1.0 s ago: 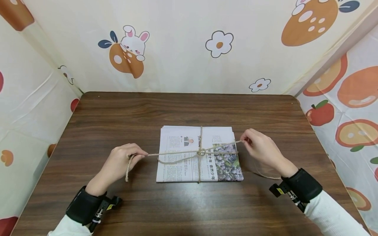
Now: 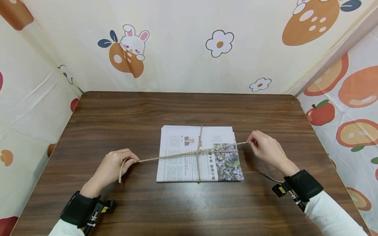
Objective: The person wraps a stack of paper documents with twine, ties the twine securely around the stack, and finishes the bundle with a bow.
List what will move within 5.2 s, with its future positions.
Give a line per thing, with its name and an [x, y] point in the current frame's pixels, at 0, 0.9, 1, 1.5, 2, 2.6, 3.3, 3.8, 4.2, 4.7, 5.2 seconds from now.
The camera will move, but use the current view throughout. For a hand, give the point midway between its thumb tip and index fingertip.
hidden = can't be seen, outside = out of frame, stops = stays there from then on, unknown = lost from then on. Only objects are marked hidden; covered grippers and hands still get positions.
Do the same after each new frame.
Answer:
left hand: [136, 162] [142, 154] [149, 152] [183, 150] [187, 153] [184, 154] [188, 152] [196, 154] [199, 156] stops
right hand: [252, 144] [237, 144] [233, 145] [217, 154] [218, 154] [220, 151] [218, 151] [222, 160] [229, 160] [229, 136] [210, 123]

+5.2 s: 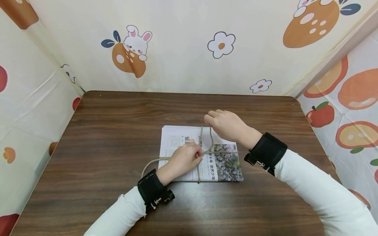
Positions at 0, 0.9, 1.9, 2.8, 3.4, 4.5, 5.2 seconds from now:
tan jute twine: [205, 152] [205, 151] [204, 153] [202, 154] [201, 155] [197, 154] [197, 155]
left hand: [201, 158] [201, 159] [200, 159] [199, 156] [199, 158] [193, 146] [187, 146]
right hand: [212, 123] [177, 134] [179, 140] [207, 164] [203, 157] stops

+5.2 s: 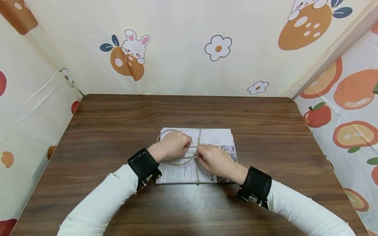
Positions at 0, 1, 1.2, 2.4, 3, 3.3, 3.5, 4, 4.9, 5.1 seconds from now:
left hand: [186, 148] [163, 159] [165, 167] [186, 184] [188, 153] [193, 153] stops
right hand: [199, 159] [198, 154] [199, 153] [200, 153] [200, 153] [199, 153] [199, 154] [199, 160] [189, 171] [189, 171]

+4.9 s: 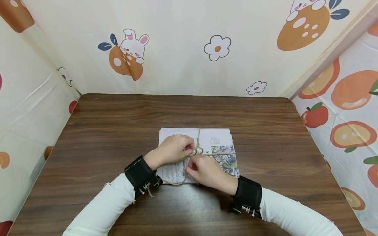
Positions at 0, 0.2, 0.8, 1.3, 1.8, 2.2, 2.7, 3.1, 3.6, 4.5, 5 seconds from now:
left hand: [191, 151] [191, 152] [188, 153] [186, 154] [187, 155] [188, 156] [190, 153] [190, 148] [193, 150] [200, 154] [200, 155]
right hand: [188, 171] [188, 171] [199, 167] [208, 162] [210, 156] [210, 154] [206, 155] stops

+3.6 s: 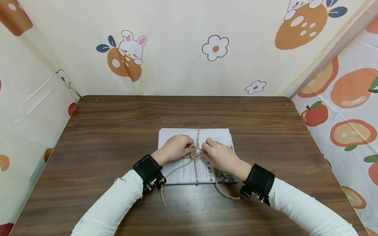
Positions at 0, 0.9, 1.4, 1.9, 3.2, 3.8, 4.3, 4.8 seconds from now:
left hand: [192, 150] [199, 154] [199, 156] [197, 154] [191, 151] [184, 150] [177, 152] [174, 154]
right hand: [205, 154] [203, 153] [203, 154] [203, 153] [205, 155] [208, 152] [211, 150] [214, 149]

